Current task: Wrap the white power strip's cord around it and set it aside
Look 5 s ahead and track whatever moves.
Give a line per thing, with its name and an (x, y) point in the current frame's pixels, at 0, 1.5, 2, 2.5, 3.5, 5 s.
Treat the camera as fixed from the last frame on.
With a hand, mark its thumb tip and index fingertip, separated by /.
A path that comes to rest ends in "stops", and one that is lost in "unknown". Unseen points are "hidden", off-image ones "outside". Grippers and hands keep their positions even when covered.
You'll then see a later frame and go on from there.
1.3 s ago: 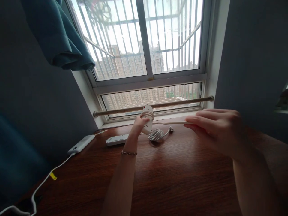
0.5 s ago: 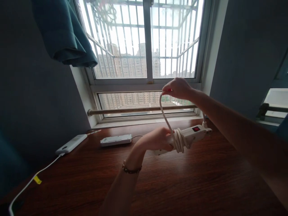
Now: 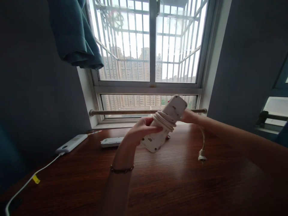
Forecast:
white power strip with red switch and cord: (164, 123) (152, 109) (155, 116) (168, 115) (171, 119) (164, 115)

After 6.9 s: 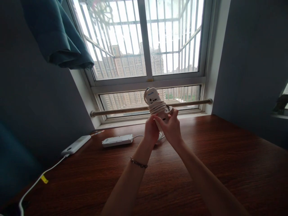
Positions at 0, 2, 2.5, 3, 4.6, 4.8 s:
white power strip with red switch and cord: (157, 107) (175, 112) (225, 131) outside (266, 154) (266, 154)
right hand: (156, 116)/(169, 110) (175, 115)/(177, 113) unknown

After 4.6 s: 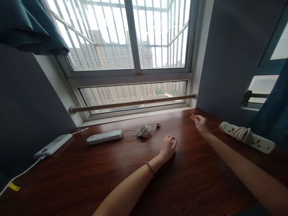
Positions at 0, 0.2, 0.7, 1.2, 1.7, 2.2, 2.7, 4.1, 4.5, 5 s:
left hand: (176, 141)/(176, 140) (172, 139)/(173, 138) (170, 138)/(173, 140) (166, 133)/(167, 140) stops

